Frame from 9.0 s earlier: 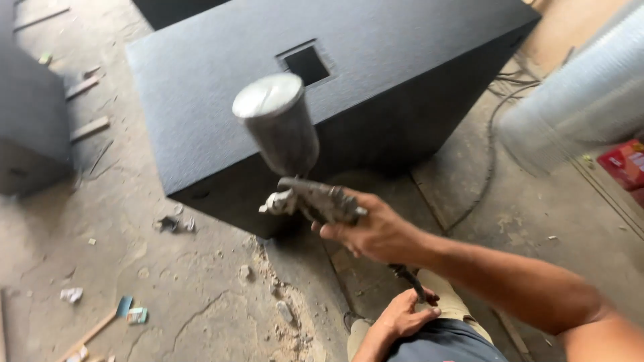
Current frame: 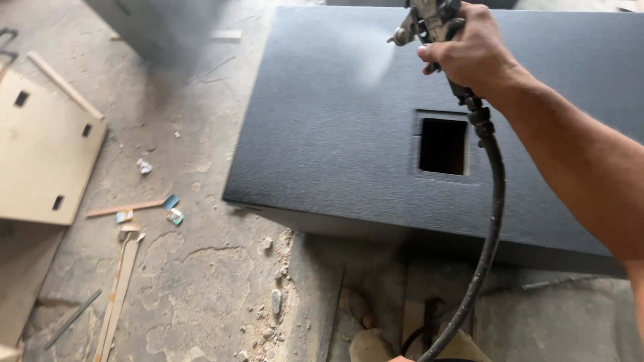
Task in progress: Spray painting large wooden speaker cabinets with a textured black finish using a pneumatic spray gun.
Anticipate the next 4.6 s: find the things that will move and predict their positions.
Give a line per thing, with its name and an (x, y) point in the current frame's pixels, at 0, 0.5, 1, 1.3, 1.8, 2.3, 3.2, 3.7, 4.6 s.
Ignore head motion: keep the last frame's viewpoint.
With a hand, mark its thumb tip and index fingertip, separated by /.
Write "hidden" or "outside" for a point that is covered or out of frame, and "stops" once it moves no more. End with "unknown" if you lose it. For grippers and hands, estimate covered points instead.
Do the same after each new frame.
metal spray gun with paint cup: (431, 22) outside outside outside (548, 70) (274, 79) (558, 99) outside outside
black air hose: (487, 256) outside outside outside (532, 326) (373, 286) (562, 359) outside outside
right hand: (415, 49)/(430, 34) outside outside outside (519, 99)/(532, 85) (275, 109)/(269, 87) (531, 128)/(545, 116) outside outside

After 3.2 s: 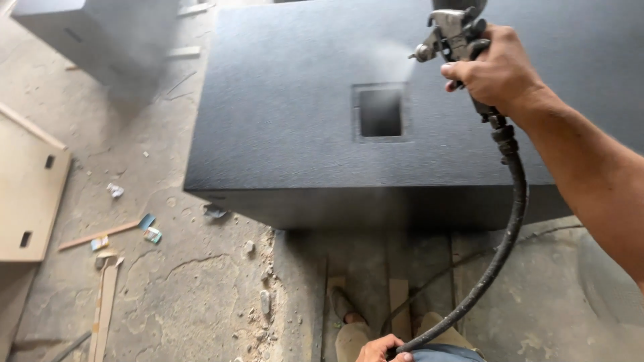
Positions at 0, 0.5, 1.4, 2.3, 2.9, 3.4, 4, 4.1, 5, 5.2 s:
metal spray gun with paint cup: (453, 38) outside (605, 64) (184, 129) (533, 103) outside outside outside (192, 194) (288, 191)
black air hose: (498, 261) outside (563, 301) (335, 284) (553, 342) outside outside outside (345, 335) (411, 357)
left hand: (413, 354)/(405, 355) (485, 359)/(472, 359) outside/(414, 360) outside outside outside outside outside outside outside
right hand: (439, 66)/(447, 55) outside (574, 92)/(589, 79) (194, 158)/(192, 135) (508, 135)/(521, 122) outside outside outside (204, 227)/(196, 197) (291, 226)/(287, 199)

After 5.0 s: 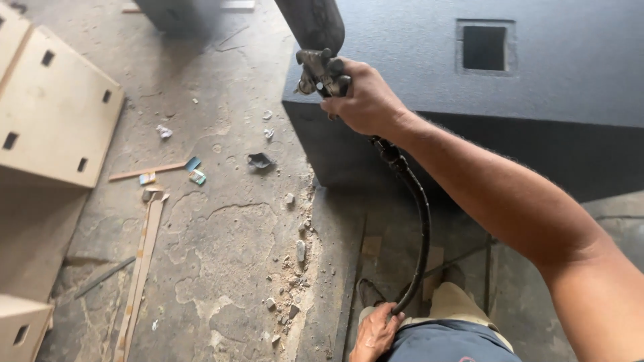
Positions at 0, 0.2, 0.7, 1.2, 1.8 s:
metal spray gun with paint cup: (320, 70) (414, 75) outside outside outside
black air hose: (425, 236) (490, 259) outside outside outside
left hand: (401, 312)/(400, 309) (415, 320)/(410, 315) (490, 332)/(476, 320) (526, 329)/(513, 317) (487, 303)/(478, 303)
right hand: (325, 105)/(320, 77) (409, 110)/(407, 86) outside outside outside

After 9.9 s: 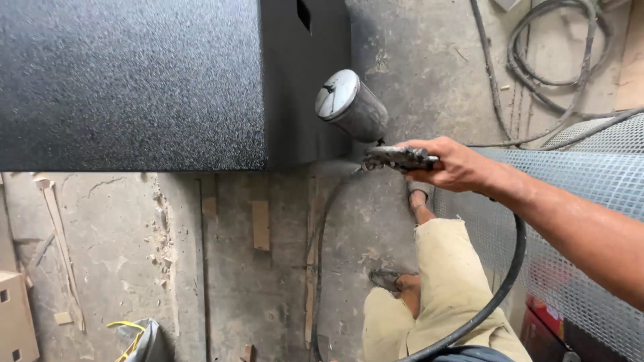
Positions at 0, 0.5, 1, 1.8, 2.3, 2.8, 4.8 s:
metal spray gun with paint cup: (394, 156) (393, 9) outside (387, 150) outside outside outside
black air hose: (503, 290) (469, 199) (453, 196) (503, 299) (473, 196) (461, 198) (511, 201)
right hand: (406, 175)/(390, 153) (402, 30)/(391, 7) outside (400, 176)/(379, 149) outside outside outside

